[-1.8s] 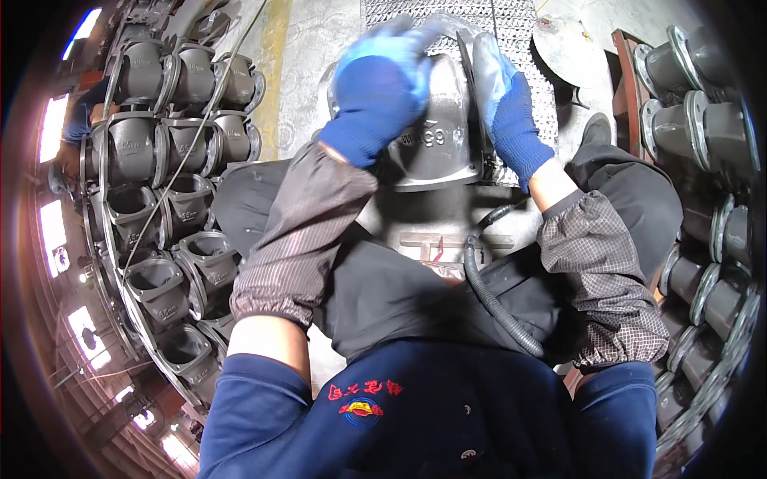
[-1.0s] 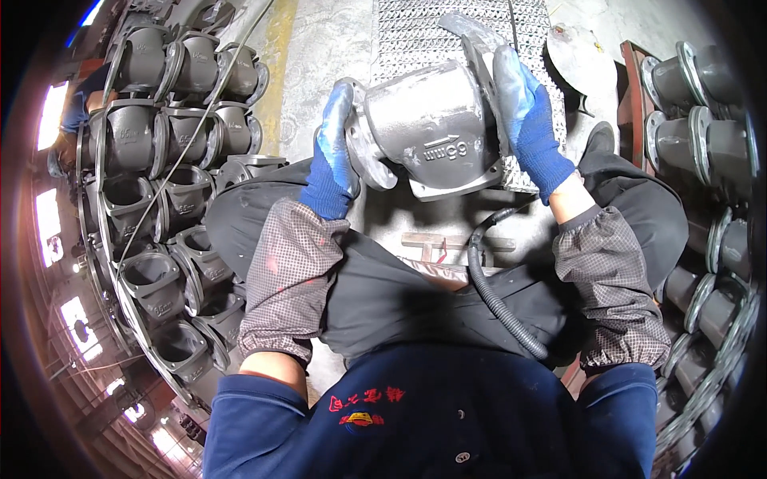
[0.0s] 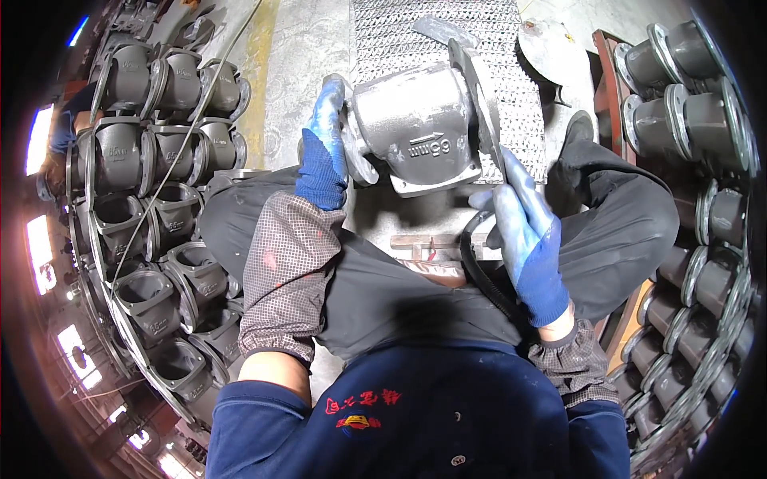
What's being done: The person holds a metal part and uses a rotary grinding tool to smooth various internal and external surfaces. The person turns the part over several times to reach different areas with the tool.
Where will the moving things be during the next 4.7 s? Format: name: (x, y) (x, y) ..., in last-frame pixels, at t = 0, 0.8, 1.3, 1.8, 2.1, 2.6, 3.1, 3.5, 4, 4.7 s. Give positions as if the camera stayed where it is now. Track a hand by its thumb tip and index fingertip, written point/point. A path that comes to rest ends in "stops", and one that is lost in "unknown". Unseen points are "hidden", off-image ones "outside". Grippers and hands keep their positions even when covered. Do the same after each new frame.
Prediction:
grey flanged cast valve body: (416, 125) (413, 127) (413, 124) (414, 122) (420, 122) (411, 119) (420, 115) (414, 103) (414, 103) (423, 113)
thin flat metal scraper: (497, 162) (467, 109) (491, 170) (474, 99) (468, 66) (494, 96) (510, 116) (493, 100) (491, 92) (498, 172)
left hand: (332, 85)/(352, 83) (336, 83)/(359, 85) (334, 78)/(354, 89) (333, 73)/(356, 73) (348, 73)/(368, 89) (331, 71)/(353, 77) (340, 48)/(365, 53) (330, 56)/(357, 57) (327, 68)/(357, 64) (345, 77)/(355, 69)
right hand: (502, 200)/(499, 160) (482, 156)/(475, 111) (482, 148)/(476, 106) (494, 143)/(479, 103) (484, 88)/(482, 23) (465, 166)/(446, 118) (508, 79)/(505, 65) (488, 66)/(484, 52) (490, 73)/(487, 59) (493, 83)/(483, 79)

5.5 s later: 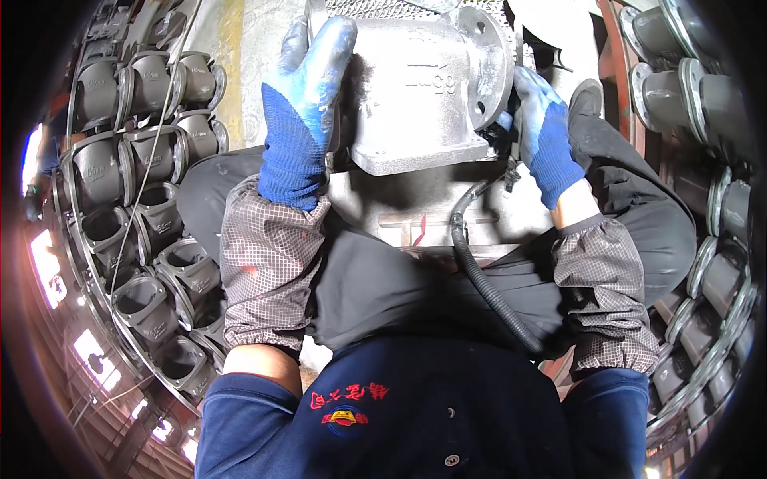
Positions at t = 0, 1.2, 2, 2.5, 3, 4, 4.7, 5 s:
thin flat metal scraper: (516, 120) (594, 74) (568, 174) (518, 250) (555, 207) (530, 218) (520, 224) (520, 223)
left hand: (342, 54)/(349, 19) (331, 30)/(341, 29) (317, 29)/(317, 17) (325, 32)/(334, 13) (314, 43)/(322, 18) (314, 45)/(320, 20) (323, 57)/(324, 24) (307, 50)/(314, 29)
right hand: (517, 72)/(508, 65) (601, 84)/(596, 68) (584, 156)/(567, 104) (515, 266)/(508, 239) (549, 187)/(543, 149) (509, 186)/(502, 129) (495, 209)/(495, 144) (499, 208)/(500, 145)

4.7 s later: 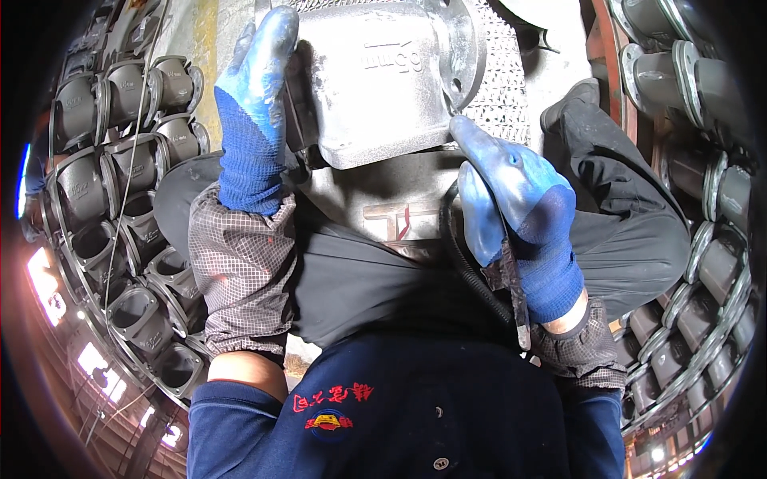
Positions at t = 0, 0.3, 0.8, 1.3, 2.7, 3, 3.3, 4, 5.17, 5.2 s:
grey flanged cast valve body: (376, 84) (375, 84) (378, 84) (378, 83) (350, 85) (350, 88) (337, 96) (331, 93) stops
thin flat metal scraper: (500, 222) (499, 222) (537, 250) (500, 109) (566, 86) (525, 64) (558, 84) (533, 57) (425, 94) (426, 94)
left hand: (277, 58)/(279, 22) (261, 52)/(270, 28) (279, 58)/(280, 19) (285, 51)/(287, 12) (246, 64)/(276, 52) (250, 69)/(272, 59) (241, 73)/(216, 40) (380, 140)/(389, 116) (268, 181)/(285, 149) (268, 180)/(285, 149)
right hand: (472, 206)/(468, 136) (477, 204)/(472, 137) (505, 181)/(514, 130) (473, 90)/(504, 63) (558, 61)/(549, 15) (549, 54)/(516, 10) (580, 46)/(557, 14) (547, 90)/(536, 22) (443, 152)/(439, 107) (443, 152)/(439, 107)

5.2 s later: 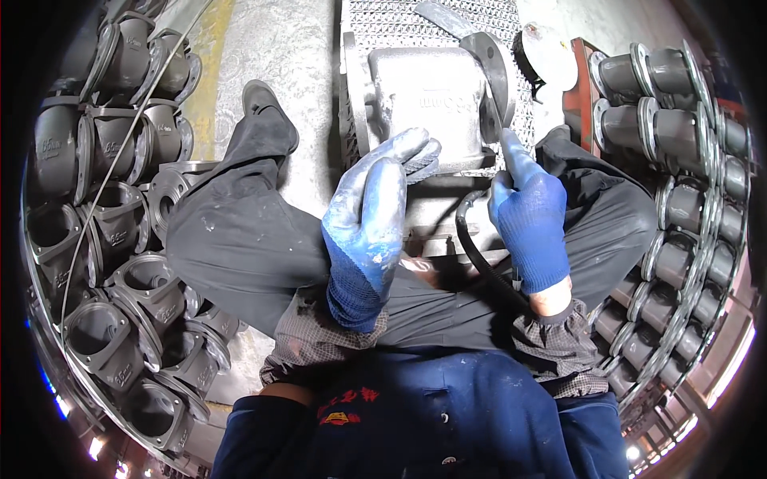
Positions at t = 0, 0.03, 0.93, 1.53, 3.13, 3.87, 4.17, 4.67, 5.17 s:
grey flanged cast valve body: (427, 105) (427, 105) (427, 105) (427, 105) (418, 108) (443, 112) (451, 101) (459, 92) (517, 122)
thin flat metal scraper: (500, 126) (500, 126) (495, 127) (576, 145) (487, 112) (496, 155) (498, 169) (506, 165) (596, 102)
right hand: (508, 173)/(508, 138) (508, 173)/(507, 138) (501, 172)/(497, 137) (578, 161)/(589, 114) (490, 78)/(482, 69) (507, 81)/(492, 79) (490, 100)/(495, 86) (512, 86)/(507, 81) (601, 85)/(573, 75)

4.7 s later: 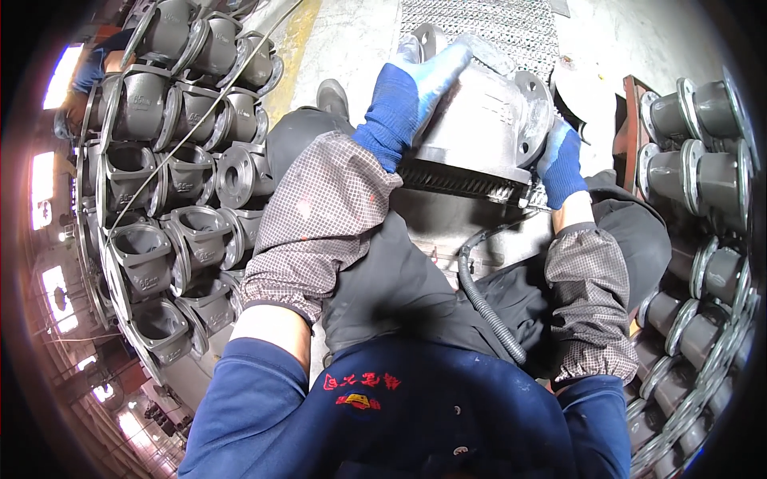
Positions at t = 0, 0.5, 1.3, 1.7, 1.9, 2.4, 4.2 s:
grey flanged cast valve body: (477, 117) (497, 139) (470, 136) (438, 153) (462, 164) (523, 176) (652, 235)
thin flat metal scraper: (531, 198) (604, 127) (551, 96) (512, 96) (560, 136) (615, 154) (694, 272)
left hand: (458, 51)/(434, 48) (511, 144)/(534, 86) (416, 68)/(428, 74) (375, 73)/(408, 84) (414, 77)/(430, 97) (544, 123)/(528, 98) (662, 204)/(672, 199)
right hand: (543, 118)/(541, 114) (605, 106)/(583, 100) (538, 109)/(533, 89) (499, 114)/(491, 99) (542, 146)/(538, 126) (598, 162)/(587, 153) (678, 263)/(675, 255)

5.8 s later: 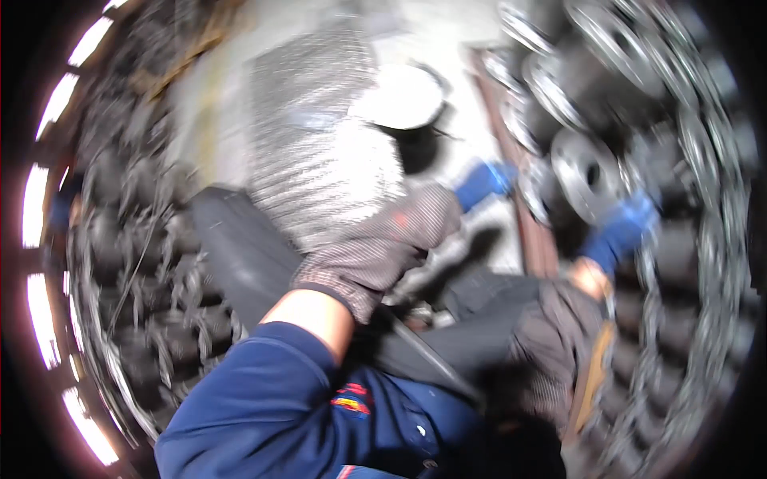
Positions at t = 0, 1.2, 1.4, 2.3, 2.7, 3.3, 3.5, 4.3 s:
grey flanged cast valve body: (198, 277) (198, 277) (198, 277) (212, 265) (222, 251) (232, 215) (251, 201) (284, 176)
left hand: (520, 178)/(519, 178) (189, 265)/(201, 265) (203, 258)/(213, 255) (224, 273)/(223, 273) (214, 249)/(212, 247) (252, 198)/(223, 170) (291, 187)/(251, 159) (339, 183)/(306, 147)
right hand: (629, 197)/(635, 195) (300, 147)/(301, 127) (298, 154)/(299, 141) (277, 171)/(278, 165) (277, 177)/(273, 167) (296, 148)/(292, 137) (312, 140)/(303, 126) (312, 111)/(315, 101)

